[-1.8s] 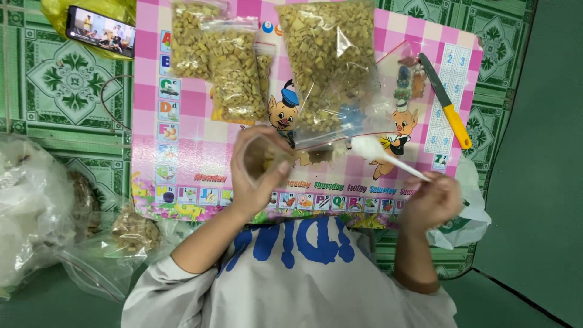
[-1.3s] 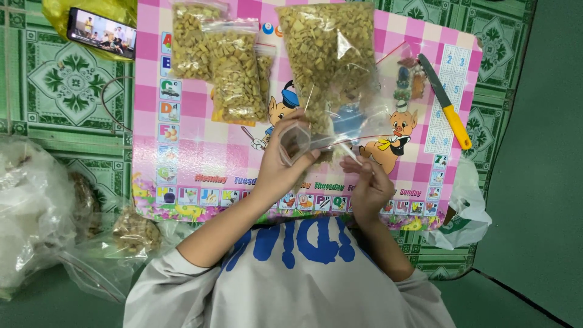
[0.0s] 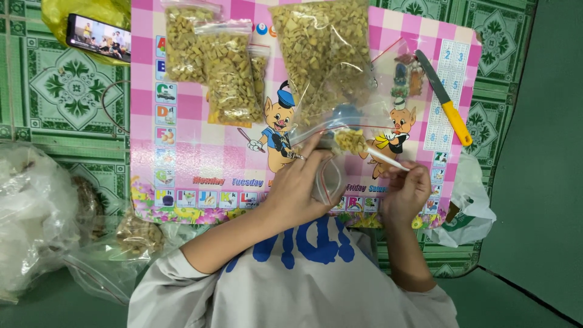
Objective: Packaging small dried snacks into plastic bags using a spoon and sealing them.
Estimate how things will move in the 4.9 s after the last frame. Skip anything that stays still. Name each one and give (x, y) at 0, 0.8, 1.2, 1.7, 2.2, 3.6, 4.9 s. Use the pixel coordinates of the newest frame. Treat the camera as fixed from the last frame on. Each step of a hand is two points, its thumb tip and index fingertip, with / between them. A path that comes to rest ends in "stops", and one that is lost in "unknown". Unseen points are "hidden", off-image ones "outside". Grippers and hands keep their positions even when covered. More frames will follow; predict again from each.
white plastic spoon: (375, 155) (388, 191) (368, 198) (414, 214) (365, 135) (340, 125) (390, 176)
small clear zip bag of dried snacks: (326, 180) (337, 188) (341, 195) (327, 189) (270, 158) (282, 149) (327, 189)
left hand: (339, 198)/(333, 156) (333, 200)/(337, 159) (349, 203)/(346, 166) (344, 210)/(347, 178) (297, 164)/(283, 132) (306, 149)/(294, 122) (338, 202)/(331, 166)
right hand: (425, 169)/(406, 166) (462, 199)/(435, 198) (407, 217)/(405, 222) (487, 251)/(483, 243) (371, 169)/(372, 162) (382, 138)/(367, 135) (456, 188)/(436, 186)

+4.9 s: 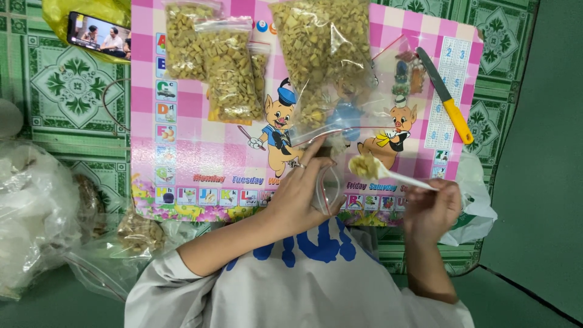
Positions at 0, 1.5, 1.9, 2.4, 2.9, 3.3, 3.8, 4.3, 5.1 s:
white plastic spoon: (392, 175) (344, 140) (325, 138) (325, 132) (345, 132) (368, 121) (337, 118) (331, 123) (362, 138)
small clear zip bag of dried snacks: (328, 189) (283, 152) (287, 156) (287, 158) (295, 177) (316, 188) (287, 152) (289, 156) (316, 187)
left hand: (339, 201)/(332, 165) (306, 155)/(299, 129) (303, 160)/(304, 129) (314, 161)/(306, 130) (316, 187)/(306, 157) (331, 204)/(331, 168) (312, 159)/(299, 130) (315, 160)/(306, 130) (330, 206)/(330, 167)
right hand: (459, 187)/(438, 184) (363, 166)/(358, 157) (348, 163)/(339, 151) (363, 152)/(348, 143) (385, 149)/(370, 143) (400, 145)/(390, 138) (363, 144)/(355, 138) (368, 139)/(352, 141) (401, 150)/(386, 145)

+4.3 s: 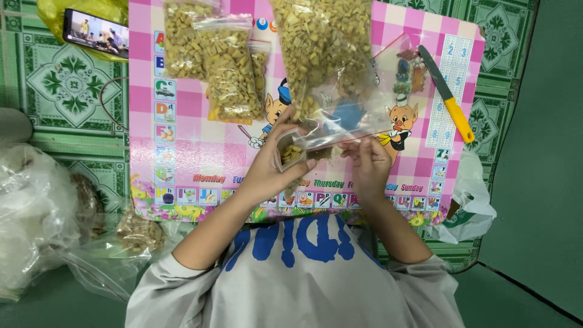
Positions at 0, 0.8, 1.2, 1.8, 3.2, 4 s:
white plastic spoon: (332, 124) (364, 139) (375, 150) (403, 190) (420, 201) (349, 108)
small clear zip bag of dried snacks: (291, 158) (317, 189) (324, 188) (333, 191) (329, 199) (276, 159)
left hand: (317, 162)/(308, 132) (331, 209)/(332, 169) (334, 205)/(334, 167) (347, 204)/(335, 167) (338, 215)/(351, 185) (299, 158)/(283, 132)
right hand: (369, 140)/(353, 143) (403, 152)/(387, 147) (424, 161)/(406, 158) (471, 186)/(449, 191) (514, 199)/(485, 200) (348, 148)/(349, 140)

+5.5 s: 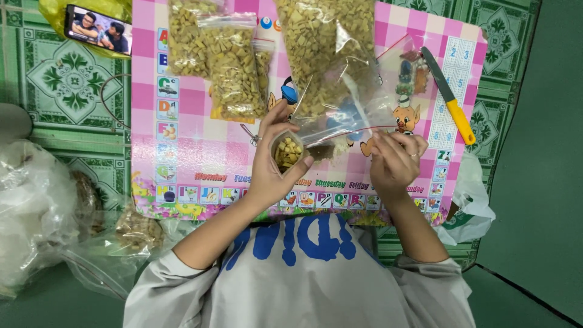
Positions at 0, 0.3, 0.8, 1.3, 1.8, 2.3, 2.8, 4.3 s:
white plastic spoon: (359, 108) (351, 110) (370, 110) (371, 112) (357, 117) (342, 124) (349, 120) (401, 196)
small clear zip bag of dried snacks: (288, 153) (292, 153) (293, 154) (293, 154) (296, 154) (296, 155) (292, 161) (340, 195)
left hand: (315, 156)/(301, 129) (318, 158)/(309, 127) (319, 162)/(310, 131) (319, 164)/(312, 132) (321, 165)/(314, 132) (321, 166)/(314, 133) (317, 166)/(306, 140) (351, 205)/(345, 165)
right hand: (370, 143)/(372, 133) (380, 139)/(375, 129) (400, 140)/(400, 129) (390, 142)/(389, 132) (370, 152)/(371, 145) (376, 142)/(365, 137) (390, 137)/(379, 131) (468, 206)/(455, 205)

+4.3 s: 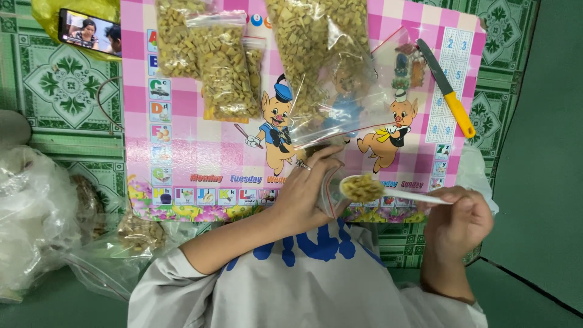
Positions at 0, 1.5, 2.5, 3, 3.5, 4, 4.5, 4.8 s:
white plastic spoon: (397, 193) (331, 133) (364, 135) (389, 161) (358, 209) (425, 188) (351, 119) (333, 122)
small clear zip bag of dried snacks: (335, 193) (281, 154) (308, 181) (324, 182) (333, 201) (295, 191) (253, 149) (263, 144)
left hand: (347, 204)/(340, 163) (299, 156)/(293, 121) (318, 199)/(314, 154) (326, 202)/(328, 160) (342, 212)/(346, 178) (320, 205)/(312, 176) (282, 144)/(251, 123) (291, 141)/(262, 118)
right hand: (465, 202)/(451, 201) (358, 154)/(347, 146) (414, 148)/(397, 144) (449, 164)/(427, 163) (402, 235)/(396, 229) (485, 193)/(479, 199) (375, 147)/(371, 138) (360, 142)/(351, 135)

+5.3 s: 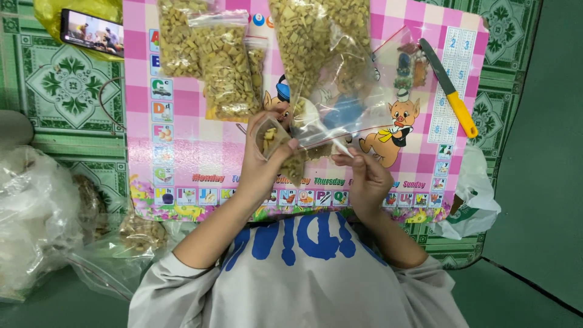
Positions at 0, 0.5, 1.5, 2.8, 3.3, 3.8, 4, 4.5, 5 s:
white plastic spoon: (326, 134) (328, 138) (351, 124) (359, 225) (391, 164) (378, 156) (376, 158) (368, 158) (365, 159)
small clear zip bag of dried snacks: (281, 150) (281, 153) (279, 165) (331, 202) (295, 192) (291, 180) (293, 176) (292, 166) (291, 163)
left hand: (296, 141)/(276, 116) (302, 151)/(284, 122) (309, 168)/(289, 141) (340, 219)/(348, 182) (319, 187)/(304, 164) (310, 188)/(317, 159) (315, 164)/(321, 150) (323, 153)/(322, 146) (328, 153)/(326, 143)
right hand: (358, 158)/(348, 149) (365, 158)/(353, 151) (392, 147)/(381, 139) (390, 286)/(391, 273) (452, 177)/(433, 177) (426, 179)/(408, 173) (425, 181)/(408, 175) (419, 173)/(399, 169) (417, 174)/(399, 172)

